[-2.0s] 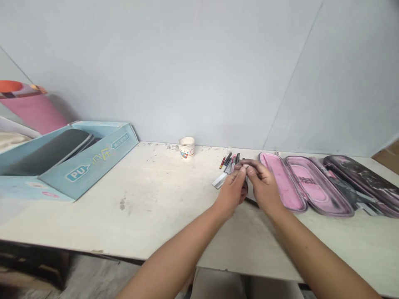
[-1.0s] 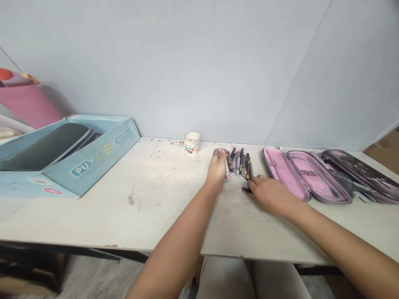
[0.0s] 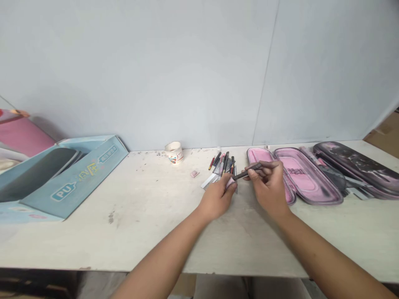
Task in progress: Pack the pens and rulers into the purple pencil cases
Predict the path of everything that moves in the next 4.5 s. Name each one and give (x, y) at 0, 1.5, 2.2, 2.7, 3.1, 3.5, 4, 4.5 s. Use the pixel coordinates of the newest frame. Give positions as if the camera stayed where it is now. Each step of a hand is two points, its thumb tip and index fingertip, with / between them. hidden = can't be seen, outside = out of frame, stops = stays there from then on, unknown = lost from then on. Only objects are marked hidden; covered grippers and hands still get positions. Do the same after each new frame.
thick pink and white marker: (229, 182) (244, 170) (267, 166) (260, 171) (242, 168) (230, 171) (232, 170) (291, 148)
dark pen insert: (247, 172) (258, 164) hidden hidden hidden hidden hidden hidden
left hand: (236, 185)/(237, 182) (251, 171)/(252, 171) (268, 173)/(265, 161) (263, 175)/(264, 170) (240, 157)/(245, 170) (217, 153)/(231, 159) (218, 151)/(232, 158) (290, 141)/(294, 146)
right hand: (250, 171)/(261, 167) (263, 156)/(260, 153) (271, 161)/(270, 161) (267, 170)/(261, 173) (272, 171)/(253, 164) (253, 184)/(242, 180) (249, 184)/(244, 182) (291, 162)/(291, 161)

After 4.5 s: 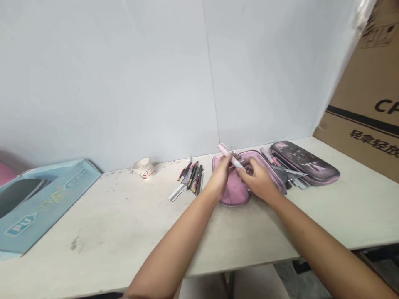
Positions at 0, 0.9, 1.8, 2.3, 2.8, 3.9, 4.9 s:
thick pink and white marker: (232, 159) (258, 169) (258, 174) stops
grey mechanical pencil with pink cap: hidden hidden (213, 177) (209, 199) (192, 193) (196, 178) (195, 207)
left hand: (230, 153)/(238, 156) (204, 180)/(203, 175) (198, 192)/(203, 205) (202, 193)/(207, 196) (185, 183)/(187, 181) (187, 183)/(186, 181) (167, 177)/(164, 180)
right hand: (238, 170)/(240, 168) (260, 177)/(261, 174) (212, 163)/(214, 154) (197, 177)/(199, 174) (211, 170)/(213, 169) (205, 177)/(205, 174) (190, 181)/(192, 180)

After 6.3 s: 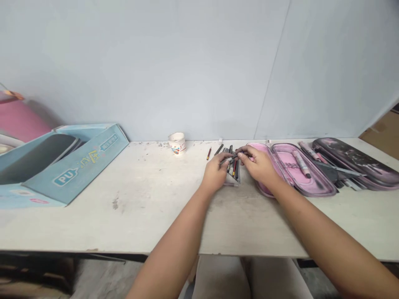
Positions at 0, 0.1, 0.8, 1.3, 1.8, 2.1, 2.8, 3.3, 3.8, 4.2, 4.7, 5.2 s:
grey mechanical pencil with pink cap: (231, 184) (231, 184) (231, 184) (243, 149) (234, 161) (234, 160) (235, 159) (236, 158) (237, 159) (237, 162) (225, 159) (240, 164)
left hand: (229, 164)/(234, 157) (234, 165)/(237, 158) (222, 157)/(221, 152) (215, 156)/(216, 152) (228, 167)/(230, 159) (227, 165)/(228, 157) (227, 166)/(229, 158) (227, 166)/(230, 158) (228, 166)/(230, 158) (230, 166)/(230, 161) (238, 159)/(241, 158) (242, 170)/(238, 179)
right hand: (239, 155)/(235, 153) (241, 154)/(237, 152) (230, 167)/(230, 151) (251, 152)/(247, 150) (245, 156)/(243, 160) (245, 156)/(243, 155) (245, 156)/(243, 157) (247, 155)/(244, 154) (247, 154)/(245, 157) (248, 151)/(255, 165) (242, 153)/(242, 164) (267, 139)/(271, 136)

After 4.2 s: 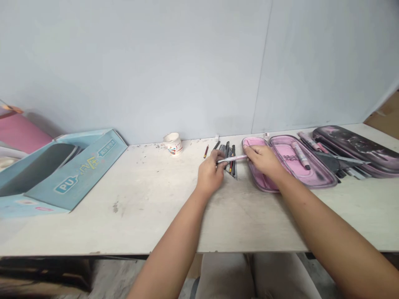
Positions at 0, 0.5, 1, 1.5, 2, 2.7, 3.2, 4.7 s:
grey mechanical pencil with pink cap: (232, 159) (218, 157) (235, 161) (241, 163) (299, 129) (311, 153) (312, 166) (312, 166)
short black pen: hidden hidden (227, 149) (227, 149) (227, 149) (227, 149) (220, 155) hidden
left hand: (226, 164)/(225, 158) (231, 156)/(235, 154) (238, 167)/(234, 176) (237, 160)/(236, 180) (290, 151)/(288, 157) (280, 159)/(275, 156) (222, 164)/(218, 162) (308, 157)/(300, 153)
right hand: (243, 147)/(251, 161) (235, 150)/(237, 161) (261, 133)/(265, 129) (244, 144)/(235, 148) (296, 137)/(291, 140) (307, 153)/(310, 152) (239, 159)/(241, 158) (307, 163)/(305, 162)

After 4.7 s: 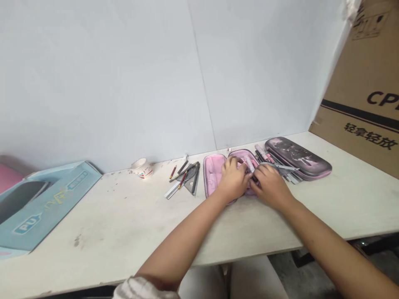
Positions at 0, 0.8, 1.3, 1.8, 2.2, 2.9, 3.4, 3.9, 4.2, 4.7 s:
red and black pencil: (183, 180) (182, 178) (181, 176) (192, 185) (208, 175) (203, 176) (196, 190) (191, 190) (192, 191) (191, 187)
small white pencil sharpener: (186, 157) (186, 157) (186, 157) (186, 157) (188, 162) (195, 177) (189, 190) (187, 191) (187, 191) (188, 188)
left hand: (251, 174)/(248, 170) (186, 186)/(181, 182) (183, 187)/(190, 187) (180, 186)/(183, 195) (184, 158)/(180, 160) (194, 174)/(196, 175) (189, 192)/(195, 190) (189, 191)/(192, 191) (190, 193)/(192, 193) (192, 186)/(193, 189)
right hand: (252, 179)/(253, 178) (242, 182)/(246, 183) (177, 182)/(178, 182) (201, 186)/(200, 185) (214, 177)/(212, 176) (211, 178)/(208, 177) (204, 192)/(205, 196) (199, 191)/(201, 196) (199, 194)/(201, 199) (202, 191)/(202, 191)

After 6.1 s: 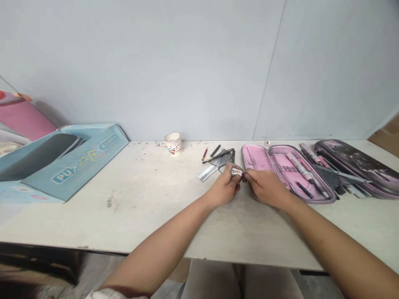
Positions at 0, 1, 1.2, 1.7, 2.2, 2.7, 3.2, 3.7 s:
red and black pencil: (244, 174) (242, 168) (270, 154) (277, 165) (286, 177) stops
small white pencil sharpener: (236, 172) (226, 167) (228, 167) (223, 167) (144, 163) (150, 154) (154, 147) (213, 142)
small printed paper cup: (173, 143) (173, 143) (173, 143) (173, 143) (169, 146) (163, 155) (172, 151) (176, 141)
left hand: (243, 175)/(241, 175) (233, 165)/(232, 165) (235, 165)/(233, 165) (231, 166)/(229, 166) (149, 163)/(151, 161) (152, 152)/(155, 150) (155, 150)/(162, 147) (213, 147)/(220, 140)
right hand: (247, 177)/(246, 183) (249, 173)/(239, 161) (268, 157)/(267, 154) (276, 154)/(279, 151) (174, 148)/(175, 143) (165, 157)/(170, 156) (174, 154)/(178, 151) (215, 149)/(215, 142)

